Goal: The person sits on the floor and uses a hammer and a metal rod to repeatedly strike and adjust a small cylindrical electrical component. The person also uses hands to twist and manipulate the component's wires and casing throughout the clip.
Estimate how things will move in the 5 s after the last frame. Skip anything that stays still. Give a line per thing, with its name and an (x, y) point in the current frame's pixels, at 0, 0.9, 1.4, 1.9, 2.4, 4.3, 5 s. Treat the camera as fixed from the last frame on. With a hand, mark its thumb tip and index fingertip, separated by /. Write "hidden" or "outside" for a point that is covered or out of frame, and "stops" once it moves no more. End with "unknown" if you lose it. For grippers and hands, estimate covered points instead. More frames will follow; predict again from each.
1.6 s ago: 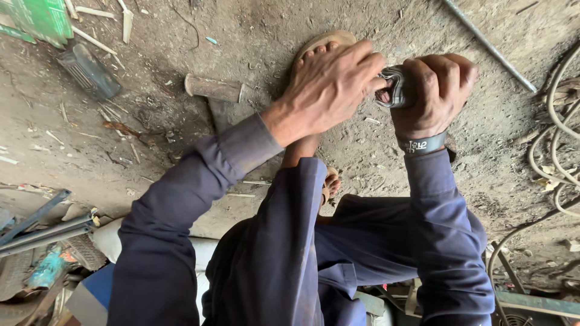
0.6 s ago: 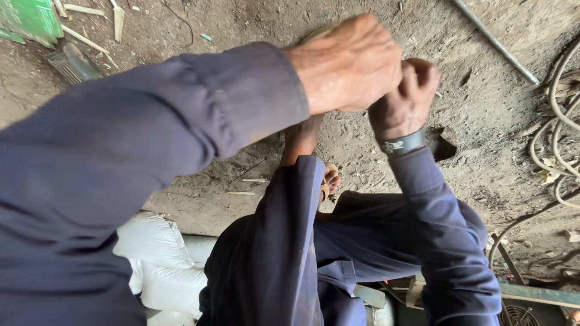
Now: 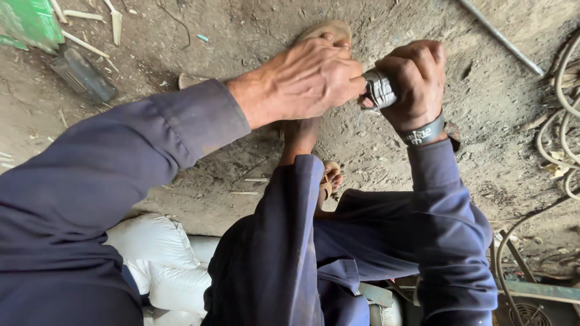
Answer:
small cylindrical electrical component: (382, 89) (397, 87) (386, 96) (388, 100) (365, 113) (398, 33) (394, 51)
left hand: (354, 83)/(337, 88) (350, 85)/(346, 96) (366, 77)/(363, 72) (376, 119)/(362, 116) (374, 97)/(363, 94) unknown
right hand: (371, 71)/(385, 64) (386, 63)/(403, 58) (363, 89)/(391, 76) (365, 97)/(379, 83) (356, 111)/(366, 85) (387, 40)/(454, 5) (389, 52)/(397, 65)

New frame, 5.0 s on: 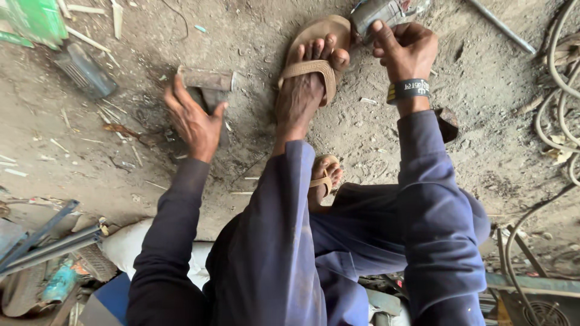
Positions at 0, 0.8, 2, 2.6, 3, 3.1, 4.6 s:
small cylindrical electrical component: (381, 13) (466, 30) stops
short metal hammer: (211, 90) (211, 90) (211, 90) (239, 108) (242, 107) (242, 107) (341, 217)
long metal rod with flared end: (500, 24) (500, 24) (519, 26) outside outside outside (426, 95)
left hand: (225, 104)/(177, 77) (266, 113)/(222, 88) (254, 126)/(220, 120) (258, 130)/(235, 122) (259, 130)/(235, 120) (260, 130)/(235, 120) (348, 236)/(344, 205)
right hand: (377, 20)/(386, 35) (434, 92)/(475, 60) (492, 7)/outside outside outside outside (391, 142)/(389, 127)

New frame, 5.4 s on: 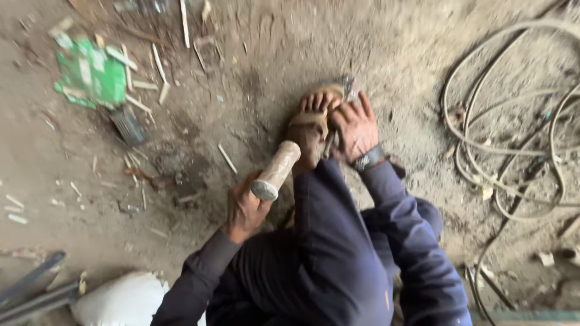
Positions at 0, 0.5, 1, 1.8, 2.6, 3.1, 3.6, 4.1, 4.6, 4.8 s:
short metal hammer: (275, 173) (254, 96) (235, 95) stops
long metal rod with flared end: (333, 131) (464, 96) (484, 113) (379, 106) (434, 110) (361, 119) (300, 100) (290, 96) (286, 95) (284, 94)
left hand: (274, 189)/(264, 173) (261, 110)/(250, 112) (226, 129)/(209, 115) (348, 99)/(346, 82) (287, 70)/(273, 55) (355, 104)/(358, 96) (327, 89)/(327, 85) (322, 90)/(324, 85) (320, 88)/(320, 83) (320, 88)/(320, 82)
right hand: (333, 136)/(333, 117) (493, 72)/(475, 76) (509, 83)/(492, 83) (367, 103)/(372, 100) (463, 95)/(425, 89) (345, 131)/(366, 102) (350, 110)/(367, 100) (350, 107)/(365, 98) stops

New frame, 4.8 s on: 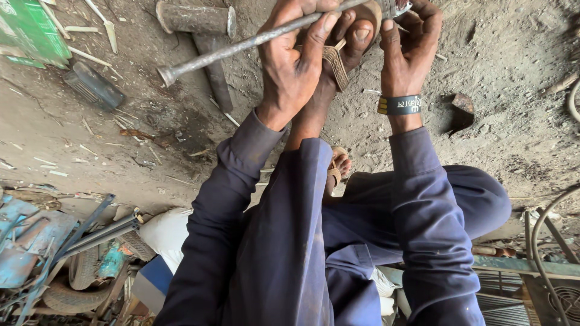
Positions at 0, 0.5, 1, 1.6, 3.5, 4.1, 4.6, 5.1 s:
small cylindrical electrical component: (391, 7) (394, 7) (393, 11) (397, 7) hidden outside outside outside
long metal rod with flared end: (270, 36) (273, 38) (267, 40) (326, 52) hidden hidden hidden outside
left hand: (330, 16)/(330, 3) (335, 20)/(335, 8) (329, 20)/(329, 10) (362, 27)/(361, 15) unknown
right hand: (386, 23)/(411, 4) (388, 22)/(409, 6) (387, 21)/(410, 6) (388, 17)/(405, 5) (408, 5)/outside (364, 22)/outside (397, 8)/outside outside

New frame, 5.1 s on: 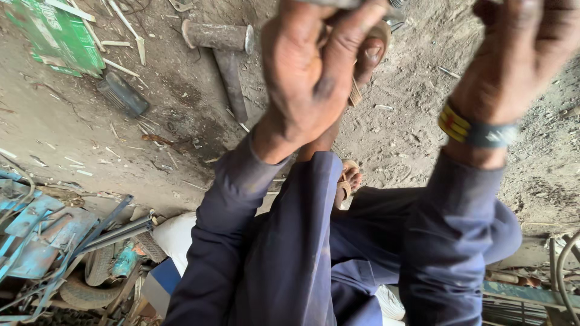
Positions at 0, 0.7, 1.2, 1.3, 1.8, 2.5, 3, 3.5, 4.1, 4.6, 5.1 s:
short metal hammer: (223, 51) (223, 51) (223, 51) (223, 51) (223, 51) (223, 51) (223, 48) (234, 126) outside (262, 224) outside
long metal rod with flared end: (331, 4) (343, 17) (426, 61) (455, 72) (521, 96) (406, 100) (476, 75) (439, 52) (447, 75) (458, 76) (362, 87)
left hand: (354, 16)/(364, 7) (383, 13)/(379, 3) (418, 39)/outside (415, 36)/outside (428, 42)/(443, 4) (366, 54)/(352, 29) (246, 63)/(208, 47) (256, 179)/(254, 150) outside/(301, 302) (300, 248)/(281, 199) (287, 317)/(288, 283)
right hand: (516, 13)/outside (547, 35)/(534, 9) (498, 83)/(498, 50) (475, 108)/(478, 71) (464, 102)/(472, 69) (383, 163)/(396, 149) (466, 60)/(463, 52) (437, 51)/(438, 51) (439, 62)/(442, 61) (450, 66)/(450, 64) (363, 107)/(352, 97)

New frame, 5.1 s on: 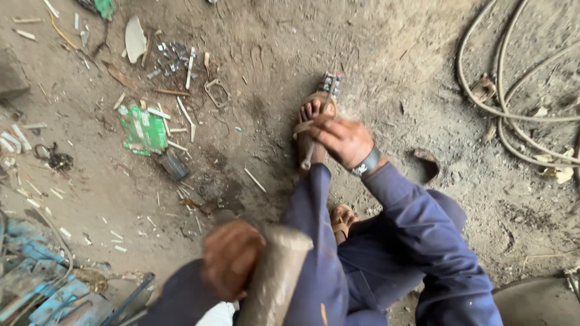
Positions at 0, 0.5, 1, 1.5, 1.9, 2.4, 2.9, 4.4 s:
small cylindrical electrical component: (330, 85) (330, 85) (330, 85) (330, 85) (330, 85) (330, 85) (335, 76) (347, 90)
short metal hammer: (272, 276) (267, 256) (295, 232) (250, 115) (231, 117) (229, 126) (232, 130) (309, 75)
long metal rod with flared end: (320, 125) (327, 127) (334, 118) (392, 75) (422, 79) (415, 74) (437, 64) (437, 64)
left hand: (267, 252)/(268, 228) (287, 239)/(275, 218) (296, 214)/(288, 208) (262, 128)/(256, 131) (245, 119)/(220, 120) (257, 139)/(225, 135) (252, 140)/(245, 138) (311, 104)/(301, 76)
right hand: (323, 136)/(313, 129) (331, 143)/(317, 132) (336, 132)/(324, 124) (376, 74)/(383, 73) (407, 66)/(411, 63) (398, 77)/(411, 62) (321, 83)/(366, 69) (344, 101)/(354, 78)

